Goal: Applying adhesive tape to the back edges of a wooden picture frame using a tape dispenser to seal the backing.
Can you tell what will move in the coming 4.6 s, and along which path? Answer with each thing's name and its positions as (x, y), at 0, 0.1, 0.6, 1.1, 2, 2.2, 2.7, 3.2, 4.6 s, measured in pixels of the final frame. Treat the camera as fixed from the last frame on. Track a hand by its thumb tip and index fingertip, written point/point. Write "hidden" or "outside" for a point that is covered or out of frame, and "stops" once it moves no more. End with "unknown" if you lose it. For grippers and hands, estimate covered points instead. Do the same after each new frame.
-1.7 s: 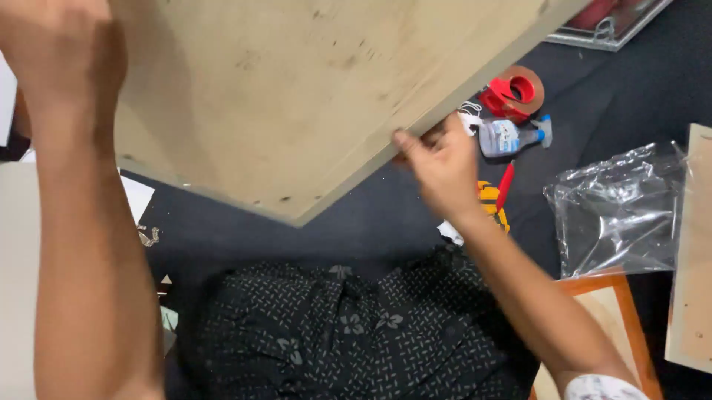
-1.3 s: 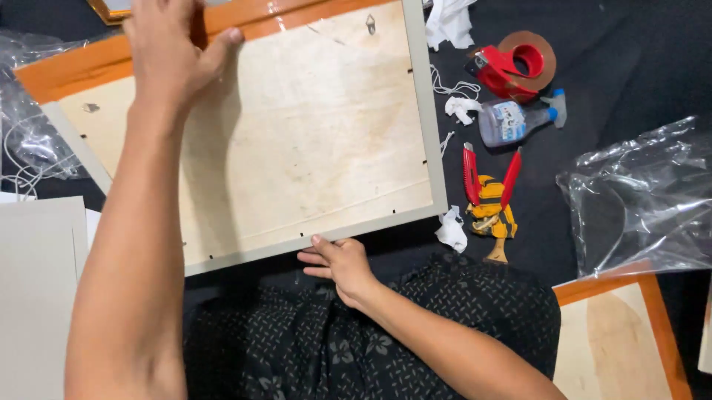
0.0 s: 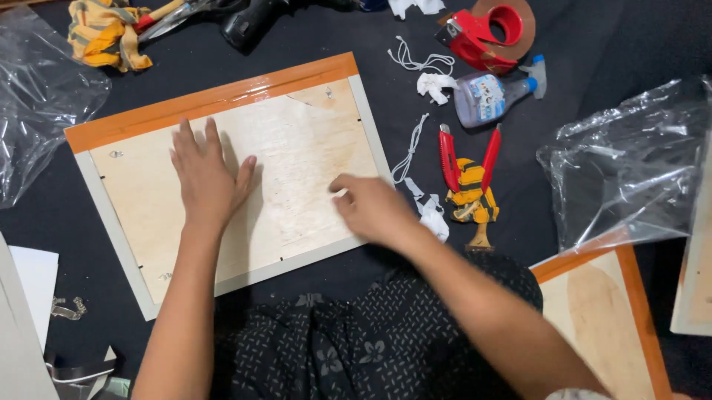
wooden picture frame with grey border: (239, 183) (240, 186) (254, 181) stops
crumpled white tissue: (432, 217) (432, 217) (402, 176) (352, 186) (351, 186) (355, 186) (369, 150) (384, 111) (350, 56)
left hand: (255, 163)/(209, 125) (259, 205)/(219, 176) (233, 143)/(201, 109) (215, 106)/(194, 94) (256, 99)/(230, 80) (311, 86)/(288, 72) (376, 90)/(353, 53) (251, 175)/(205, 151) (164, 194)/(93, 177)
right hand: (342, 206)/(333, 199) (392, 210)/(383, 190) (407, 173)/(400, 171) (356, 193)/(350, 171) (359, 192)/(352, 169) (368, 194)/(352, 170) (357, 191)/(354, 176) (386, 109)/(387, 101) (364, 56)/(363, 44)

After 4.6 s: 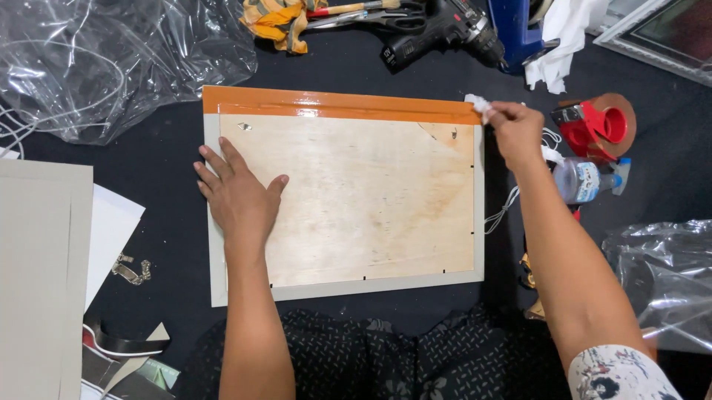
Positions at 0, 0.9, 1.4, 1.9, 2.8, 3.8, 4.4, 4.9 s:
crumpled white tissue: (479, 106) (484, 122) (483, 115) (453, 106) hidden hidden (489, 136) (504, 156)
left hand: (283, 182)/(220, 144) (283, 182)/(220, 146) (283, 183)/(220, 146) (282, 181)/(219, 146) (285, 182)/(207, 142) (289, 178)/(209, 145) (285, 185)/(208, 147) (241, 146)/(173, 136)
right hand: (492, 110)/(495, 100) (484, 122)/(481, 119) (478, 121)/(481, 117) (456, 112)/(456, 101) (277, 113)/(276, 108) (257, 96)/(263, 96) (499, 135)/(507, 129) (570, 141)/(591, 136)

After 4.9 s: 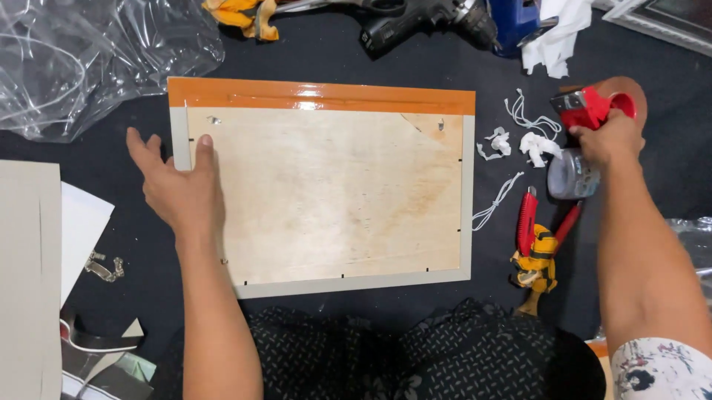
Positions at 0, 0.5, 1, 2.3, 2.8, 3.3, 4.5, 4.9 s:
red tape dispenser with brown tape: (601, 109) (664, 161) (444, 398) (417, 352) (390, 358) (344, 348) (298, 313) (290, 308)
left hand: (205, 139)/(131, 131) (237, 171)/(171, 159) outside/(398, 341) (375, 363)/(374, 347) (315, 333)/(316, 327) (200, 314)/(198, 308) (188, 299)/(175, 272) (184, 298)/(154, 280)
right hand: (576, 126)/(600, 121) (644, 165)/(667, 173) outside/(447, 386) (422, 346)/(424, 328) (399, 385)/(392, 353) (371, 369)/(352, 324) (317, 341)/(306, 287) (308, 337)/(301, 283)

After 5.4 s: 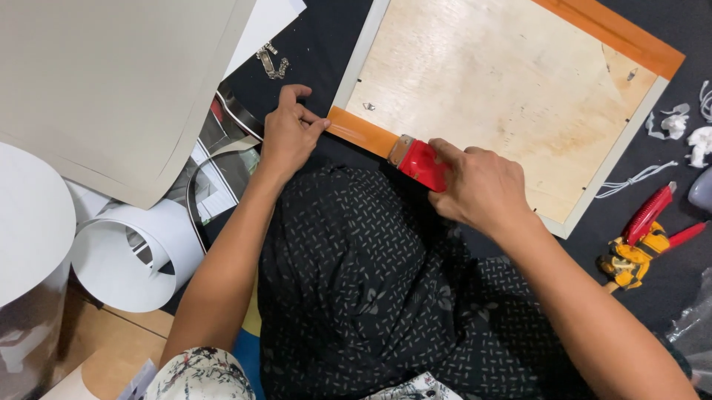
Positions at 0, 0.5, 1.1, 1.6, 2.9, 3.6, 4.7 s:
left hand: (325, 121)/(308, 94) (326, 122)/(308, 94) (326, 122)/(308, 94) (325, 122)/(308, 95) (322, 120)/(296, 96) (342, 158)/(318, 110) (334, 133)/(328, 99)
right hand: (431, 194)/(437, 149) (434, 193)/(437, 149) (435, 192)/(437, 149) (433, 192)/(437, 148) (434, 190)/(433, 144) (436, 188)/(431, 146) (578, 188)/(571, 216)

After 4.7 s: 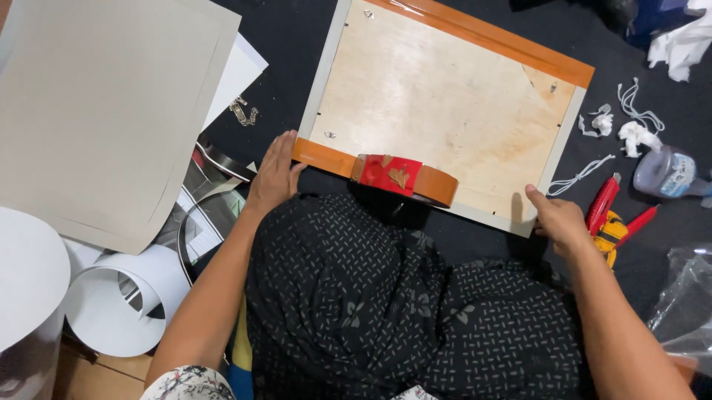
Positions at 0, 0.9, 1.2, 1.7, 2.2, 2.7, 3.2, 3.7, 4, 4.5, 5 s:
wooden picture frame with grey border: (441, 108) (420, 112) stops
red tape dispenser with brown tape: (398, 177) (358, 147) (344, 155) (474, 226) (524, 254) (518, 246) (518, 245) (518, 245) (517, 245) (512, 240) (502, 230)
left hand: (305, 164)/(295, 136) (334, 174)/(320, 122) (331, 165)/(307, 114) (324, 166)/(301, 114) (328, 164)/(307, 114) (327, 164)/(306, 115) (328, 164)/(307, 114) (327, 164)/(307, 114) (327, 164)/(307, 114) (367, 173)/(318, 123) (508, 284)/(487, 208)
right hand: (529, 187)/(531, 214) (348, 164)/(366, 125) (359, 173)/(348, 142) (490, 250)/(473, 205) (544, 275)/(525, 236) (537, 268)/(520, 228) (534, 267)/(517, 229) (537, 266)/(516, 229) (533, 267)/(514, 228) (534, 265)/(523, 234) (539, 269)/(528, 242)

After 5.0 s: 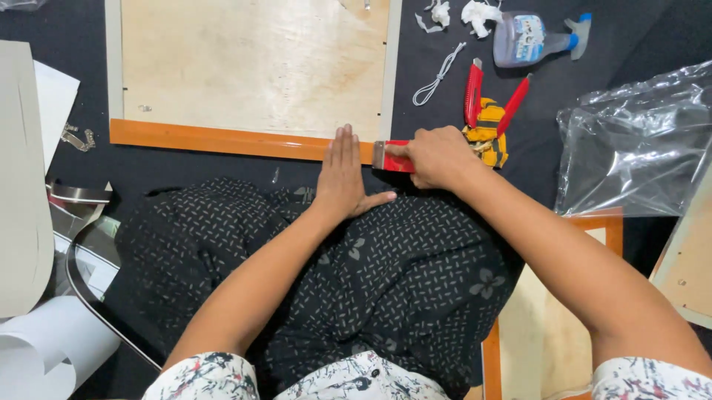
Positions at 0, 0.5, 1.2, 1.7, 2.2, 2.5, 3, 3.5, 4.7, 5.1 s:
red tape dispenser with brown tape: (398, 157) (402, 155) (411, 156) (411, 156) (409, 155) (401, 154) (432, 147) (407, 161) (442, 28) (442, 73)
left hand: (396, 204)/(356, 140) (398, 206)/(374, 142) (404, 210)/(388, 141) (400, 207)/(393, 146) (400, 209)/(392, 146) (398, 209)/(385, 148) (400, 211)/(381, 150) (398, 208)/(379, 145) (394, 185)/(378, 141) (355, 179)/(325, 135)
right hand: (414, 178)/(401, 157) (409, 183)/(394, 143) (422, 181)/(402, 151) (425, 177)/(405, 148) (423, 178)/(404, 150) (414, 172)/(404, 152) (383, 157)/(389, 150) (369, 155)/(384, 144) (427, 54)/(467, 10) (409, 81)/(436, 38)

